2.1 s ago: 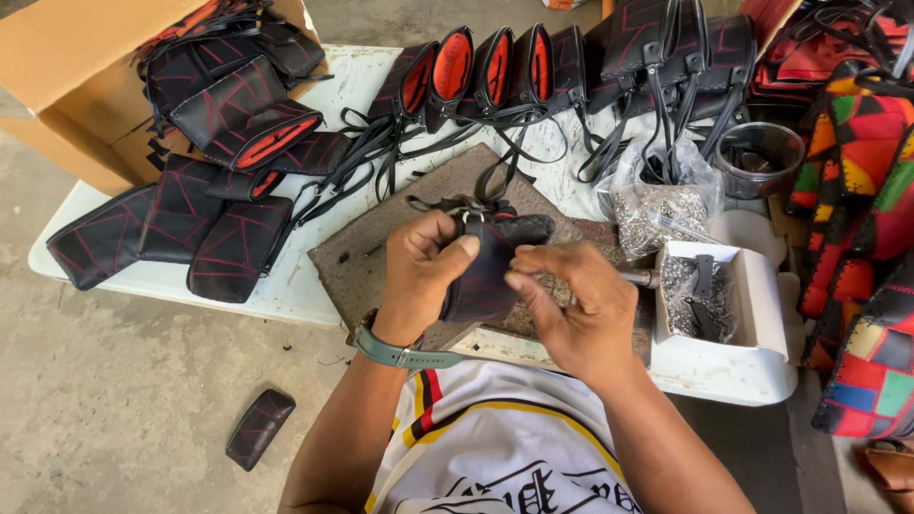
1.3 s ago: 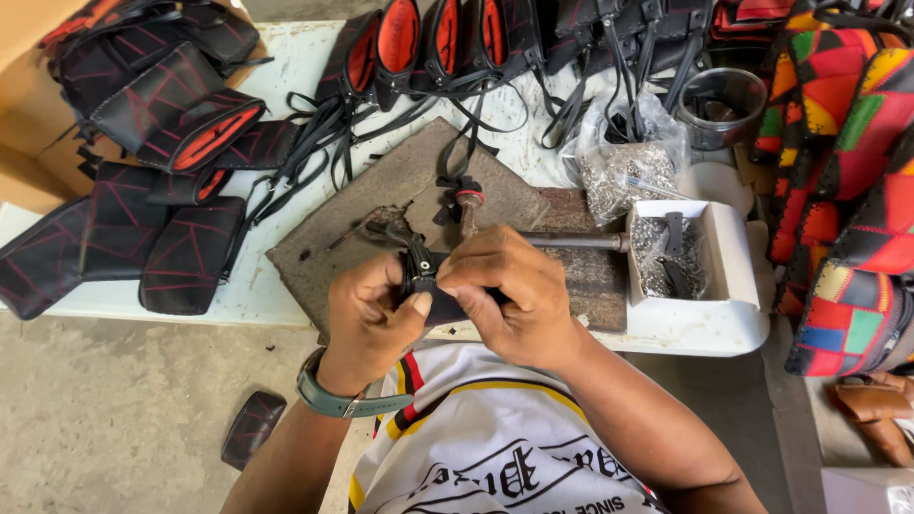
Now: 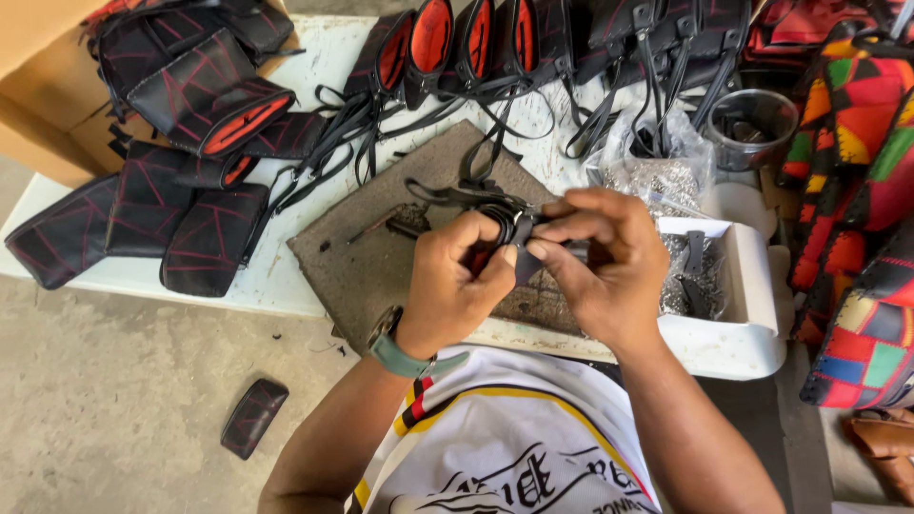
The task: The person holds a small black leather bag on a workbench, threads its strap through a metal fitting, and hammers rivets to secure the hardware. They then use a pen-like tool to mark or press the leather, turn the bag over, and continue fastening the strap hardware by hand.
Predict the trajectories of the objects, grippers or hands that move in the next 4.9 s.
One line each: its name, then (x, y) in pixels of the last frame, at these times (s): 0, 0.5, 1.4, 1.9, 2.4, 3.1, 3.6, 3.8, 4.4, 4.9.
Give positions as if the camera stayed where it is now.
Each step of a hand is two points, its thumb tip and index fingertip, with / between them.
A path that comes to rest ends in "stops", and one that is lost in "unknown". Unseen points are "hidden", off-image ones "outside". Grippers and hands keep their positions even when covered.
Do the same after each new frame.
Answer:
black red-stitched pouch with wrist strap: (507, 246) (521, 229) (505, 276) (509, 277) (481, 264) (467, 225) (455, 225) (463, 230) (500, 250) (494, 266)
left hand: (511, 253)/(499, 252) (529, 266)/(525, 252) (530, 325)/(536, 308) (538, 317)/(531, 301) (470, 271)/(467, 265) (485, 173)/(475, 182) (448, 182)/(437, 191) (459, 187)/(446, 196) (494, 237)/(482, 231) (483, 255)/(480, 255)
right hand: (530, 248)/(572, 194) (544, 266)/(594, 229) (556, 323)/(564, 262) (544, 313)/(552, 268) (483, 277)/(510, 245) (514, 194)/(520, 176) (532, 344)/(526, 333) (499, 390)/(485, 374) (480, 395)/(481, 383) (707, 300)/(710, 301)

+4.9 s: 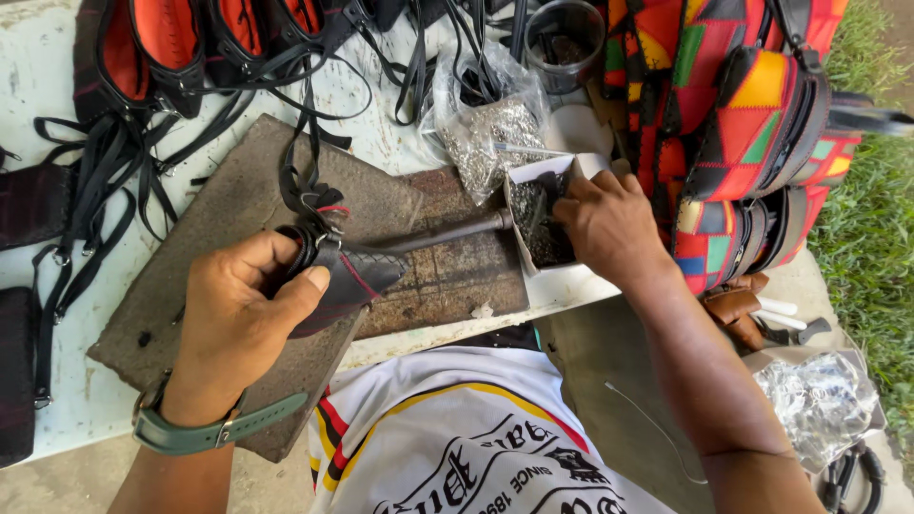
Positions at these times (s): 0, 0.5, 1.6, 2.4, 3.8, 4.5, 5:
black red-stitched pouch with wrist strap: (340, 283) (290, 271) (294, 234) (266, 230) (256, 241) (279, 236) (283, 236)
left hand: (321, 276)/(319, 276) (268, 251)/(266, 251) (285, 266)/(271, 263) (250, 234)/(236, 225) (283, 248)/(279, 236) (316, 257)/(308, 251) (324, 263)/(311, 257)
right hand: (565, 223)/(568, 223) (549, 228)/(547, 226) (564, 202)/(563, 201) (552, 198)/(556, 195) (317, 244)/(332, 188) (335, 238)/(371, 187) (344, 246)/(363, 195)

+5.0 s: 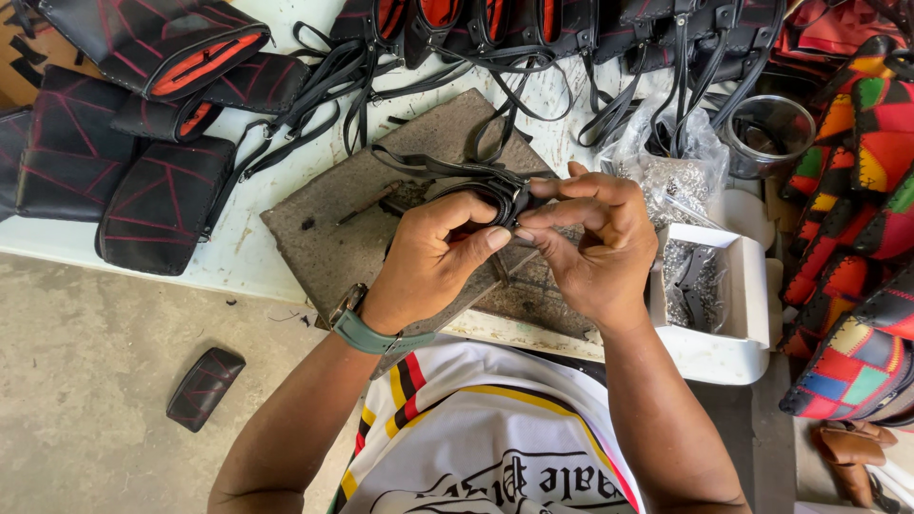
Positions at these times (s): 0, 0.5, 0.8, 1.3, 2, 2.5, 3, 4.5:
black red-stitched pouch with wrist strap: (483, 198) (504, 222) (552, 235) (463, 248) (409, 262) (454, 259) (442, 229) (421, 207)
black red-stitched pouch with wrist strap: (718, 17) (718, 17) (718, 17) (718, 17) (718, 17) (718, 17) (718, 17) outside
left hand: (508, 235)/(496, 226) (505, 273)/(497, 258) (529, 281)/(517, 264) (472, 298)/(450, 282) (432, 335)/(418, 325) (478, 234)/(490, 190) (472, 211)/(451, 205) outside
right hand: (522, 230)/(572, 193) (527, 262)/(546, 187) (536, 273)/(554, 196) (497, 313)/(508, 286) (445, 351)/(448, 331) (494, 251)/(524, 176) (560, 210)/(575, 164) (720, 19)/outside

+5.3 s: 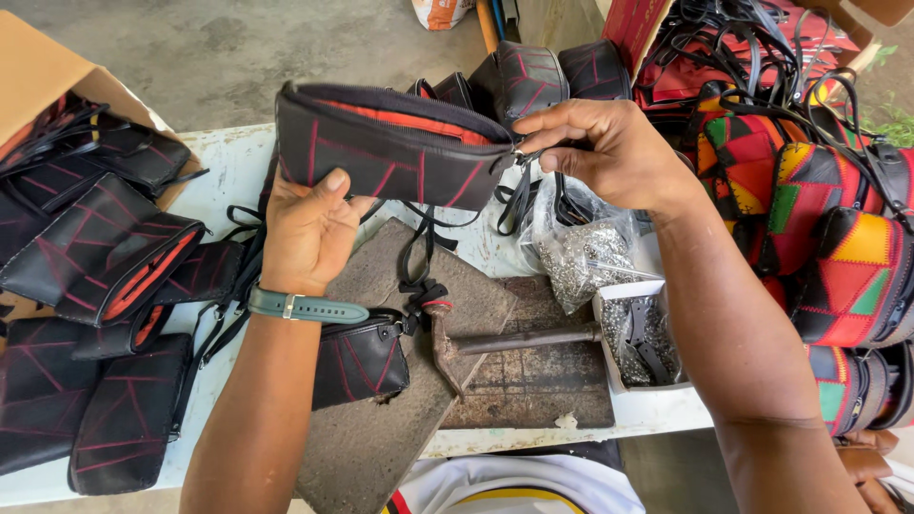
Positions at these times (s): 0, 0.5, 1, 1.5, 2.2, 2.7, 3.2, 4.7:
black red-stitched pouch with wrist strap: (350, 364) (350, 364) (350, 364) (350, 364) (350, 364) (350, 364) (335, 369) (254, 445)
black red-stitched pouch with wrist strap: (393, 146) (370, 185) (383, 182) (615, 51) (593, 87) stops
left hand: (342, 175)/(324, 127) (316, 208)/(296, 171) (339, 212)/(329, 170) (349, 197)/(339, 166) (366, 231)/(357, 210) (346, 295)/(329, 259) (343, 355)/(330, 328) (388, 394)/(397, 389)
right hand: (544, 163)/(520, 128) (531, 169)/(498, 129) (488, 232)/(478, 161) (634, 48)/(645, 60) (548, 133)/(554, 101) (554, 147)/(566, 97) (468, 382)/(473, 357) (517, 338)/(505, 315)

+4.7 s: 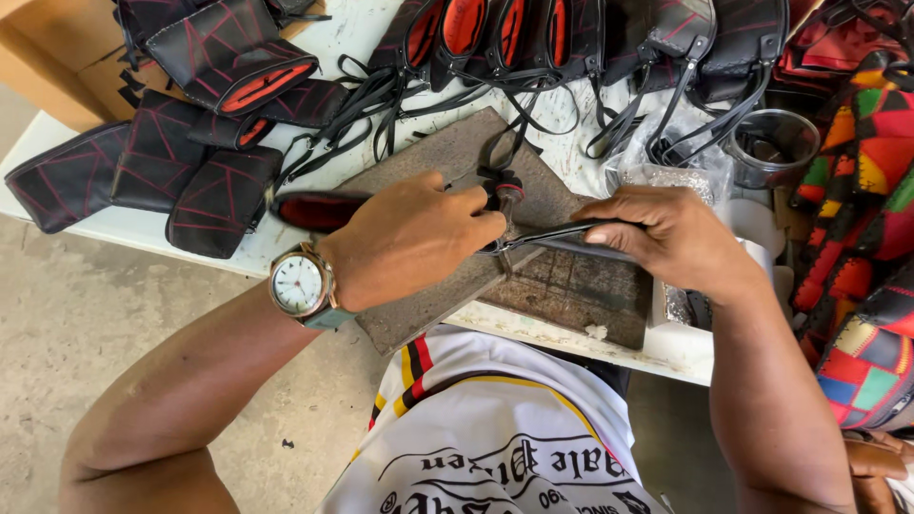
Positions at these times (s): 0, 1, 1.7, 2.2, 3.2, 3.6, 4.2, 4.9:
black red-stitched pouch with wrist strap: (357, 217) (405, 282) (452, 297) (462, 373) (431, 391) (405, 385) (384, 351) (375, 349)
pen-like metal rivet punch: hidden hidden hidden (424, 216) (424, 216) (390, 227) (340, 242) (357, 300)
worn square gray work board: (450, 221) (450, 221) (450, 221) (450, 221) (454, 176) (447, 178) stops
left hand: (465, 239)/(474, 237) (462, 275)/(471, 254) (485, 252)/(505, 231) (435, 313)/(426, 277) (402, 213)/(397, 207) (459, 175)/(464, 172) (352, 248)/(352, 229) (377, 310)/(371, 302)
right hand: (593, 239)/(587, 217) (635, 193)/(647, 216) (516, 344)/(521, 270) (520, 394)/(526, 350) (484, 413)/(504, 381) (446, 393)/(463, 368) (415, 382)/(421, 365) (395, 374)/(410, 359)

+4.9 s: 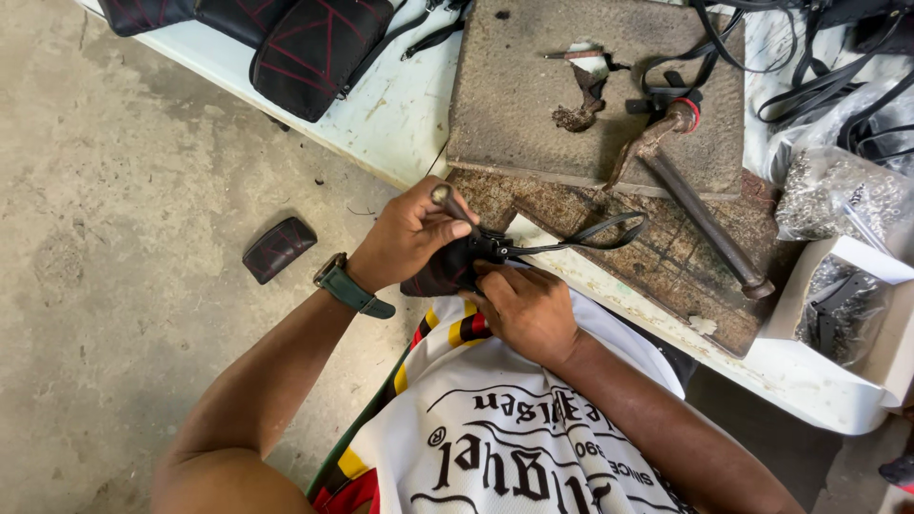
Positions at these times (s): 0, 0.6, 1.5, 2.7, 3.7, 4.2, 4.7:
black red-stitched pouch with wrist strap: (454, 266) (467, 269) (467, 261) (467, 259) (465, 269) (465, 268) (576, 290)
pen-like metal rivet punch: (456, 208) (466, 231) (476, 227) (483, 267) (422, 233) (380, 205) (569, 49)
left hand: (468, 224)/(462, 213) (470, 242)/(472, 227) (473, 239)/(477, 224) (472, 263)/(486, 245) (434, 238)/(433, 232) (404, 208)/(411, 206) (548, 79)/(545, 58)
right hand: (466, 297)/(486, 287) (541, 269)/(567, 230) unknown

